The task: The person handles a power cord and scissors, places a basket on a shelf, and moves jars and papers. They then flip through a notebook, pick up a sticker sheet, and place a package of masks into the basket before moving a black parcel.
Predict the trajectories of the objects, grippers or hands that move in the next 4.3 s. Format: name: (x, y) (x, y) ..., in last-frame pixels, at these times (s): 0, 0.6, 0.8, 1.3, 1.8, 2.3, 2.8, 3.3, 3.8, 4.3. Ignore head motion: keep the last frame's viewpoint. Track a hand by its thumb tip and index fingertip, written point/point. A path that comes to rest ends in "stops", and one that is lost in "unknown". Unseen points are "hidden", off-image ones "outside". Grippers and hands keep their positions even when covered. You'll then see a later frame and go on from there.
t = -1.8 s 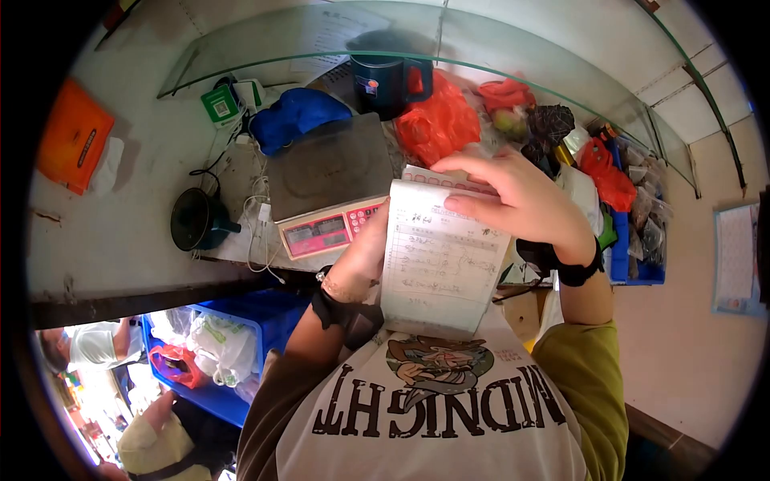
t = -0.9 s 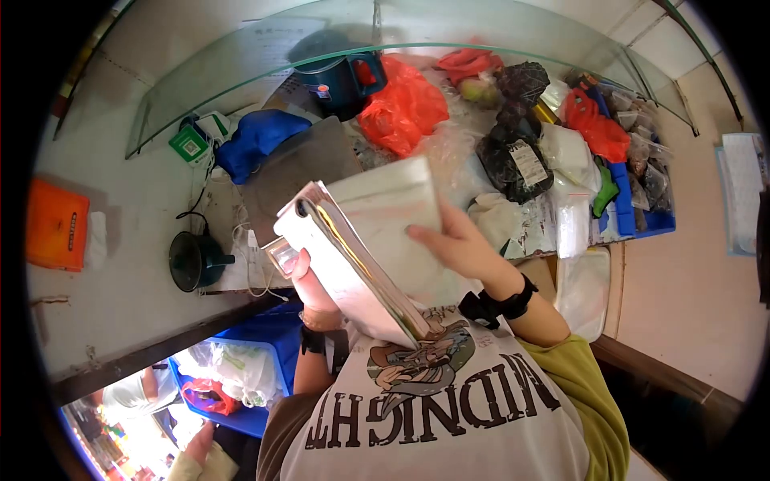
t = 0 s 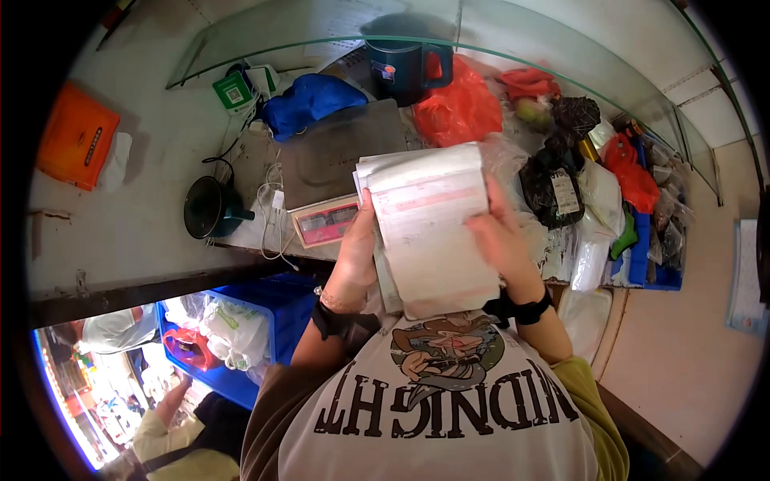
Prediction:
stack of paper notebooks: (431, 231) (433, 232) (433, 234) (427, 230) (412, 237) (413, 243) (362, 228) (304, 226) (314, 227) (313, 237)
crumpled clear plastic bag: (503, 162) (503, 162) (503, 162) (503, 162) (503, 162) (503, 162) (509, 161) (530, 154) (517, 110) (517, 110)
package of light blue masks: hidden hidden hidden hidden hidden hidden hidden (494, 175) (494, 175) (461, 168)
left hand: (364, 185)/(399, 183) (381, 191)/(414, 183) (390, 190)/(423, 178) (378, 179)/(417, 175) (367, 183)/(415, 183) (398, 241)/(400, 217) (356, 238)/(348, 220) (295, 229)/(293, 218) (304, 230)/(301, 219) (302, 244)/(298, 232)
right hand: (473, 215)/(466, 163) (472, 193)/(492, 147) (468, 184)/(461, 153) (474, 187)/(457, 176) (415, 176)/(406, 150) (413, 186)/(431, 172) (490, 179)/(526, 160) (537, 143)/(540, 135) (507, 170)/(515, 164) (472, 171)/(490, 151)

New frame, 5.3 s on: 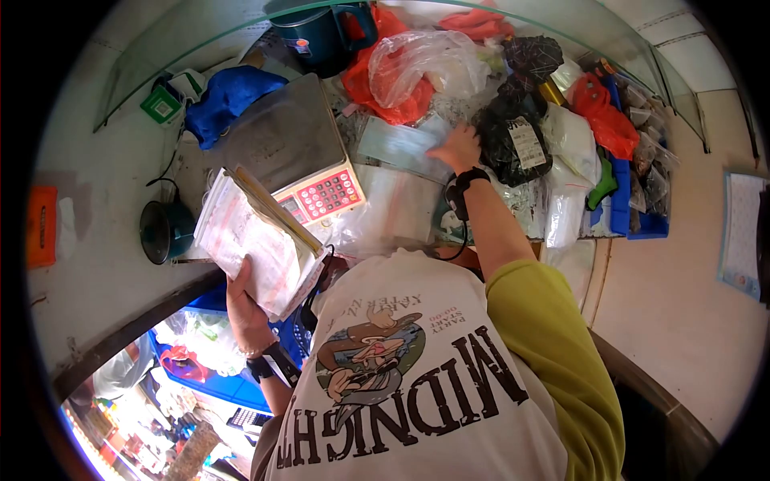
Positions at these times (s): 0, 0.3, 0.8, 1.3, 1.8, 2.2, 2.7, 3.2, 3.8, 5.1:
stack of paper notebooks: (259, 240) (261, 245) (253, 198) (265, 166) (253, 175) stops
package of light blue masks: (403, 144) (402, 144) (377, 95) (367, 122) (267, 285) (300, 278) (289, 271) (268, 259) (441, 226) hidden
left hand: (245, 258)/(240, 242) (248, 264)/(242, 245) (249, 210)/(238, 193) (268, 159)/(230, 161) (306, 224)/(290, 163) (300, 224)/(303, 185) (317, 208)/(318, 181) (325, 199)/(303, 170) (400, 191)/(401, 155) unknown
right hand: (431, 152)/(463, 119) (427, 153)/(440, 135) (429, 99)/(431, 78) (427, 127)/(418, 98) (348, 235)/(341, 180) (339, 225)/(332, 183) (334, 209)/(351, 143) (336, 209)/(336, 151) (462, 213)/(460, 165) unknown

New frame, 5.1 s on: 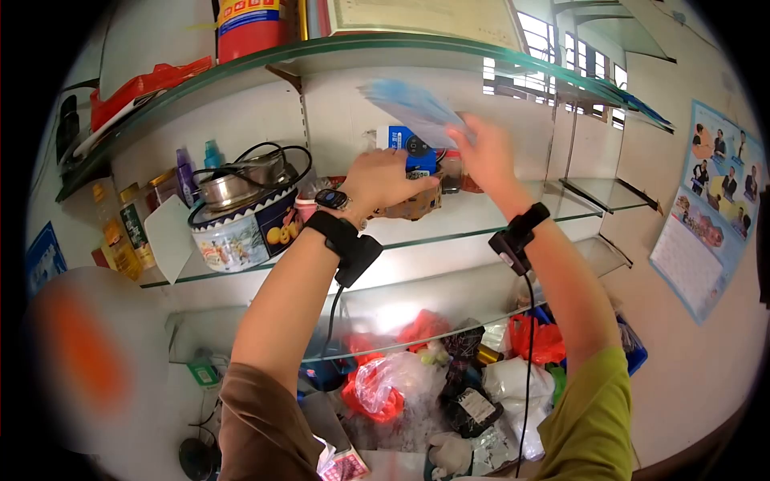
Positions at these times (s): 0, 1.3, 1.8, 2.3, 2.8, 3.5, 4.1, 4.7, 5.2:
stack of paper notebooks: (326, 459) hidden hidden hidden hidden (297, 443) (296, 427) (358, 422) (604, 261)
package of light blue masks: (416, 113) (398, 136) (411, 143) stops
left hand: (432, 179)/(401, 156) (427, 195)/(405, 176) (424, 194)/(403, 174) (425, 194)/(404, 159) (273, 422)/(282, 400) (295, 462)/(303, 466) (284, 454)/(272, 442) outside outside
right hand: (448, 131)/(455, 120) (414, 157)/(422, 153) (431, 159)/(438, 155) (438, 159)/(435, 156) (466, 278)/(459, 276) (310, 447)/(319, 431) (297, 430)/(300, 416) (378, 428)/(383, 399) (607, 254)/(585, 243)

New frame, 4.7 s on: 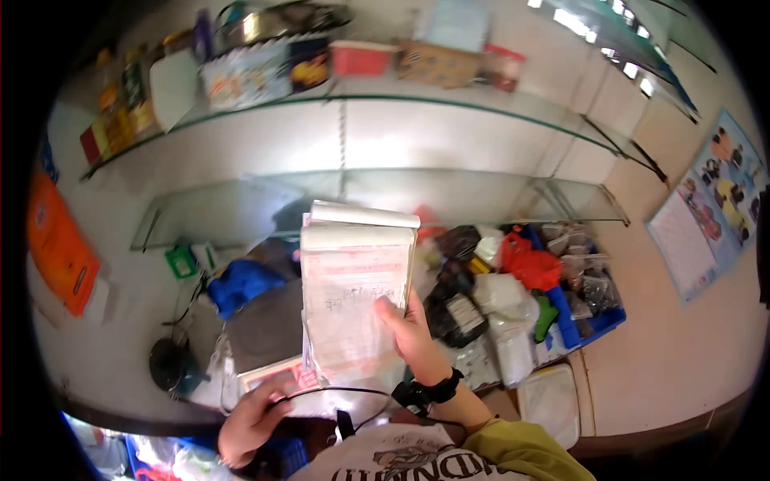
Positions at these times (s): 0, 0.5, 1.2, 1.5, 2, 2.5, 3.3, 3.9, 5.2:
stack of paper notebooks: (357, 292) (634, 166) (588, 101) (555, 89) (558, 100) stops
black parcel with white label: (456, 316) (456, 316) (456, 316) (456, 316) (456, 316) (456, 316) (454, 315) (455, 312) (476, 315)
left hand: (289, 411)/(282, 376) (426, 411)/(388, 363) (537, 76)/(531, 79) (524, 83)/(512, 83) (546, 87)/(533, 65) (602, 208)/(591, 151) (460, 399)/(454, 385) (449, 395)/(446, 389) (474, 339)/(444, 318)
right hand: (381, 299)/(389, 268) (631, 169)/(610, 156) (594, 91)/(574, 91) (567, 88)/(552, 87) (542, 100)/(554, 78) (595, 131)/(585, 114) (470, 321)/(467, 329) (466, 314)/(465, 318) (511, 317)/(491, 317)

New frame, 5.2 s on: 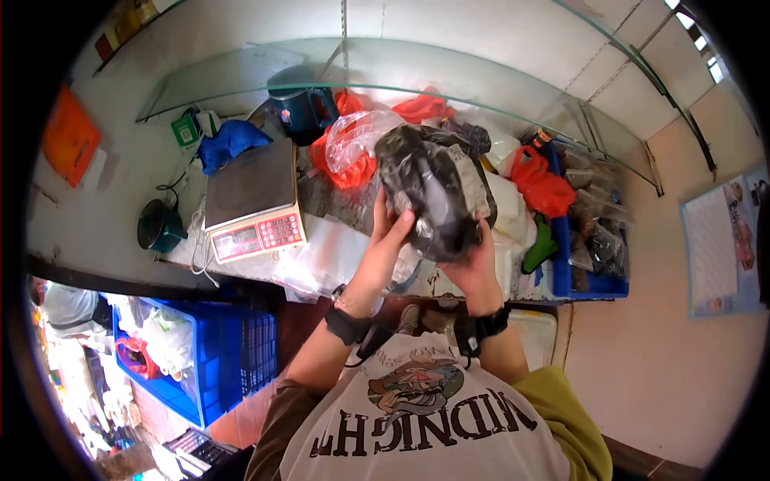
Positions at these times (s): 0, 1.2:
black parcel with white label: (433, 192) (723, 114)
left hand: (409, 211)/(389, 183) (705, 110)/(681, 66)
right hand: (476, 208)/(451, 202) (730, 177)/(720, 145)

